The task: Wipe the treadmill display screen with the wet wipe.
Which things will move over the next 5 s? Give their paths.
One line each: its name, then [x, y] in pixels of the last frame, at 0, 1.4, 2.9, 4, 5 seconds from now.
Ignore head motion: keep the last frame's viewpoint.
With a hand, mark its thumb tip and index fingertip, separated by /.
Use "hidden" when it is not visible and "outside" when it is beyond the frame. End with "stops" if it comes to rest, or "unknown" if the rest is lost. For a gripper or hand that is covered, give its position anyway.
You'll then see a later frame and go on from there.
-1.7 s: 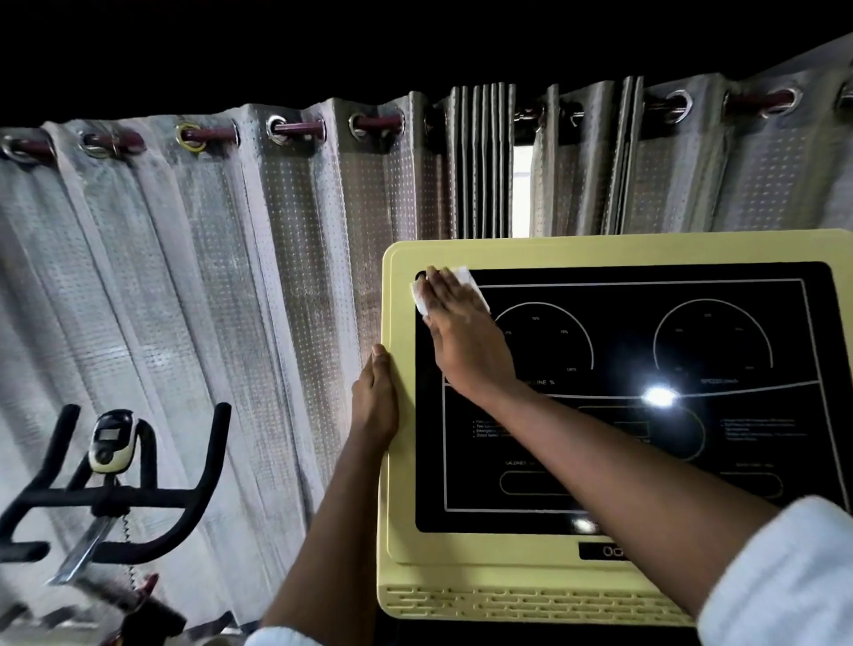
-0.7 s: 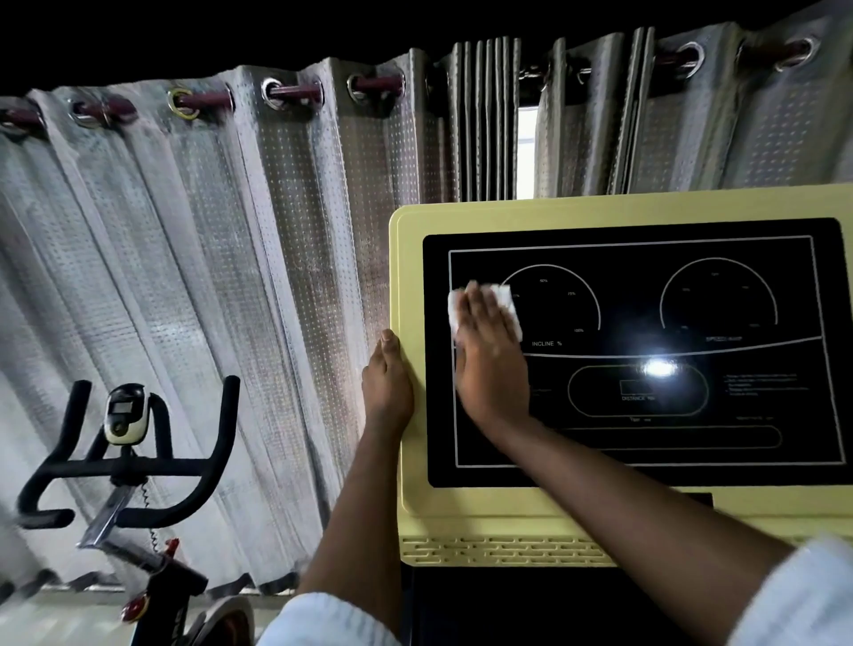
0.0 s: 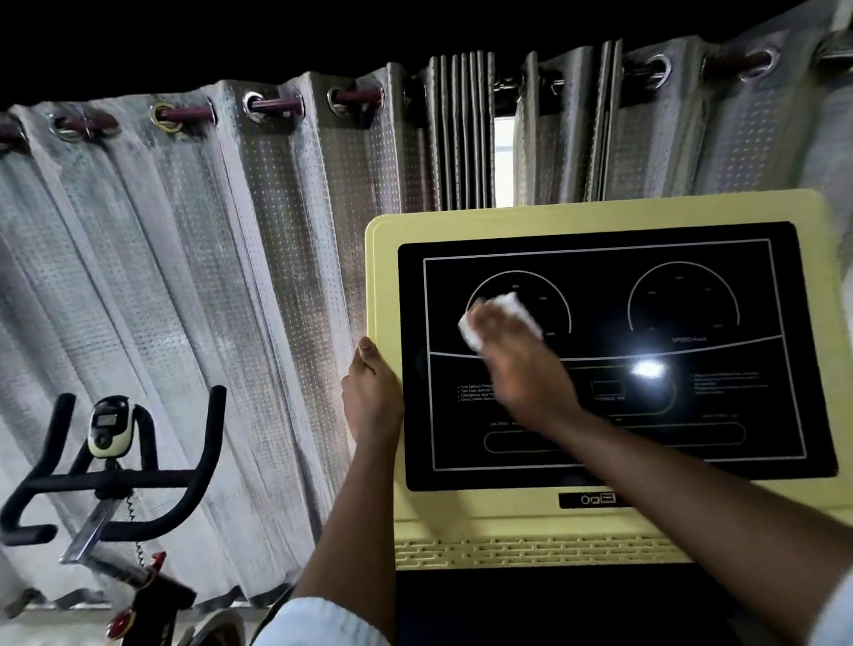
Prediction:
white wet wipe: [500, 322] [605, 310] [781, 301] [796, 405] [817, 440]
left hand: [361, 338]/[371, 349] [372, 330]/[356, 327] [573, 211]/[556, 173] [612, 227]/[590, 196] [611, 229]/[590, 196]
right hand: [500, 354]/[476, 313] [589, 337]/[587, 290] [757, 323]/[767, 282] [762, 416]/[778, 380] [777, 442]/[810, 415]

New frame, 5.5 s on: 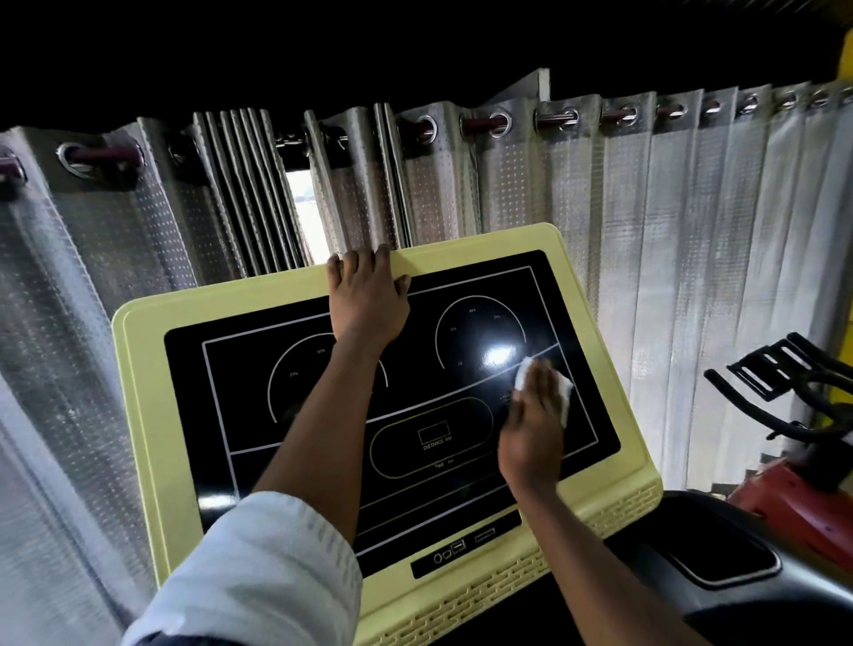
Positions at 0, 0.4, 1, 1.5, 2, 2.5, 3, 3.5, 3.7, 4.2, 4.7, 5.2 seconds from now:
white wet wipe: [542, 388] [474, 368] [444, 381] [447, 411] [406, 469] [355, 493] [266, 528] [435, 499] [360, 565] [472, 495] [579, 451] [356, 591]
left hand: [403, 275]/[379, 245] [404, 275]/[380, 245] [393, 277]/[379, 245] [393, 278]/[380, 243] [213, 421]/[176, 403] [147, 498]/[166, 509] [142, 551]/[188, 542] [139, 589]/[195, 589] [143, 589]/[196, 600] [145, 588]/[201, 609] [143, 589]/[202, 612] [139, 595]/[194, 597]
right hand: [521, 394]/[536, 364] [454, 375]/[468, 342] [417, 393]/[430, 353] [428, 429]/[439, 388] [385, 511]/[378, 458] [337, 533]/[331, 477] [234, 578]/[234, 511] [409, 514]/[434, 471] [332, 608]/[343, 543] [447, 514]/[469, 471] [556, 458]/[579, 433] [330, 642]/[334, 568]

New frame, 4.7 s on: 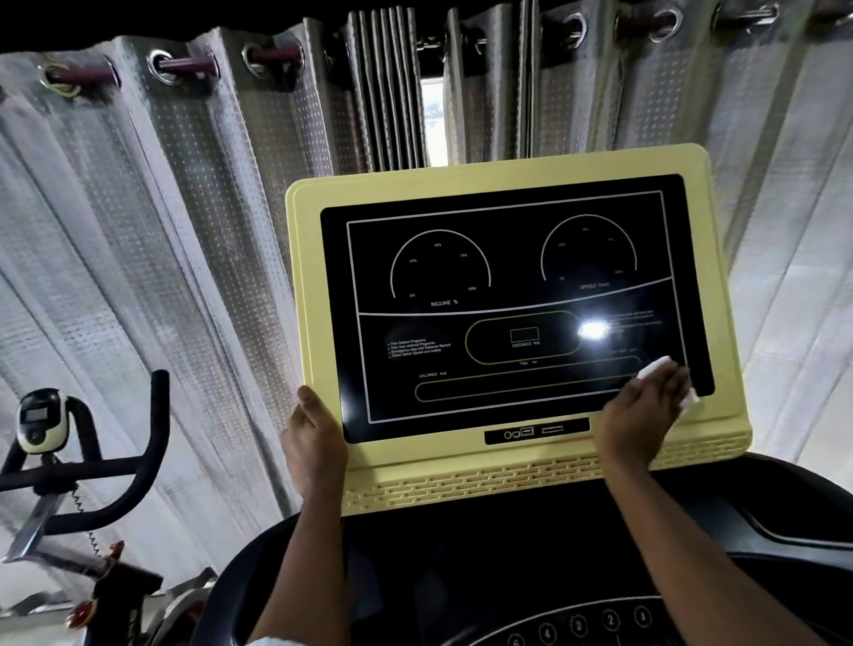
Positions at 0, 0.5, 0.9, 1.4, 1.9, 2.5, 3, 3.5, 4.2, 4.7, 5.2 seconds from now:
white wet wipe: [666, 384] [440, 434] [346, 391] [322, 342] [323, 248] [330, 173] [398, 177] [483, 164] [589, 156] [658, 155] [687, 176]
left hand: [300, 387]/[330, 420] [296, 391]/[324, 411] [294, 410]/[326, 410] [292, 382]/[321, 388] [284, 307]/[315, 325] [273, 230]/[309, 260] [278, 234]/[303, 258] [348, 182]/[322, 151] [424, 173]/[413, 170] [531, 179]/[510, 151] [533, 176]/[510, 156]
right hand: [639, 384]/[670, 369] [416, 462]/[427, 413] [323, 430]/[319, 381] [315, 379]/[296, 343] [311, 278]/[298, 240] [316, 197]/[310, 157] [385, 198]/[381, 160] [467, 181]/[465, 154] [583, 169]/[577, 149] [637, 173]/[644, 140] [665, 196]/[684, 161]

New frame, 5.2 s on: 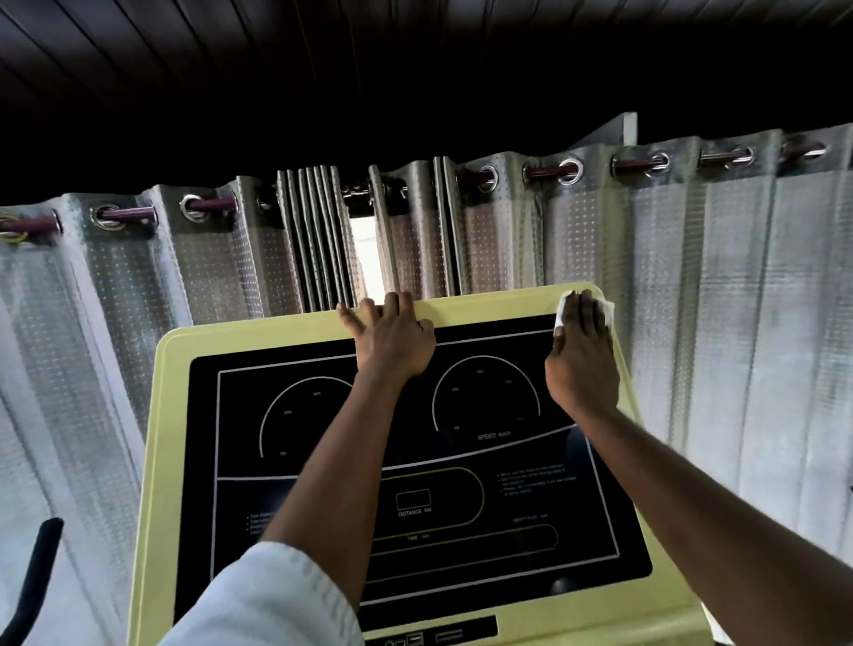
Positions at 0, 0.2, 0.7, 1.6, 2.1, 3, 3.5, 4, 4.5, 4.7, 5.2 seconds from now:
white wet wipe: [584, 313] [595, 326] [615, 381] [639, 446] [674, 592] [631, 590] [620, 585] [467, 635] outside outside outside
left hand: [421, 319]/[403, 297] [478, 321]/[451, 287] [480, 323]/[448, 291] [472, 304]/[444, 294] [472, 306]/[448, 300] [444, 351]/[419, 325] [175, 630]/[123, 630] outside/[154, 643] outside/[154, 624] outside/[159, 627] outside
right hand: [565, 333]/[579, 298] [576, 343]/[591, 306] [598, 399]/[615, 363] [621, 464]/[647, 435] [647, 605]/[676, 580] [597, 606]/[627, 565] [586, 606]/[620, 565] outside/[467, 604] outside/[356, 632] outside/[377, 631] outside

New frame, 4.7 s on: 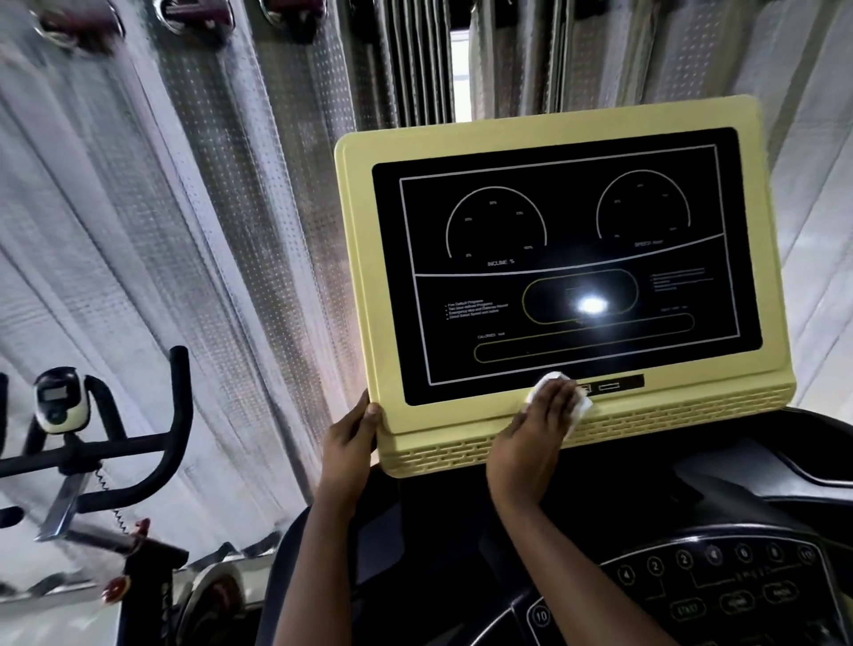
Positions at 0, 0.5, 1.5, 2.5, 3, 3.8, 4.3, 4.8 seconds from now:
white wet wipe: [557, 398] [410, 455] [549, 433] [706, 400] [780, 389] [701, 417] [668, 421] [625, 433]
left hand: [374, 407]/[378, 388] [372, 400]/[387, 426] [377, 418]/[391, 423] [374, 421]/[385, 429] [376, 423]/[390, 431] [373, 425]/[388, 435] [372, 425]/[387, 436] [371, 419]/[387, 429]
right hand: [525, 420]/[558, 384] [388, 491]/[392, 443] [514, 439]/[548, 414] [667, 389]/[711, 387] [746, 372]/[783, 381] [673, 396]/[703, 407] [642, 394]/[669, 408] [595, 407]/[628, 424]

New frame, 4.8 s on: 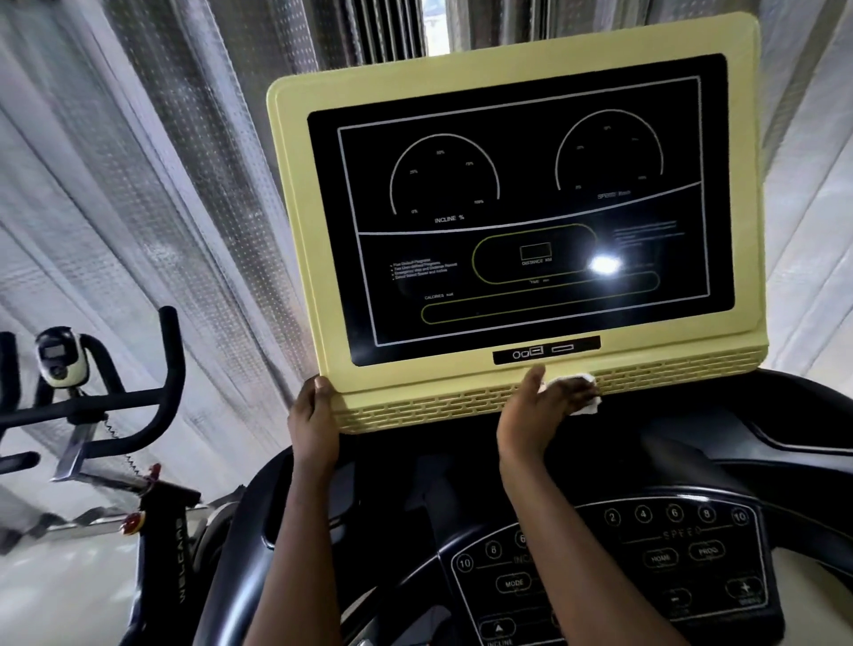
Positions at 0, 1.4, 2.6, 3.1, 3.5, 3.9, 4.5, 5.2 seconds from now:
left hand: [319, 379]/[336, 388] [321, 444]/[338, 438] [296, 254]/[314, 266] [289, 159]/[298, 172] [290, 161]/[296, 173] [290, 153]/[246, 130] [435, 67]/[413, 58] [604, 54]/[566, 31]
right hand: [542, 369]/[582, 385] [322, 408]/[341, 404] [272, 220]/[300, 215] [246, 82]/[282, 108] [282, 64]/[326, 100] [381, 33]/[413, 55] [531, 17]/[545, 29] outside/[735, 35]

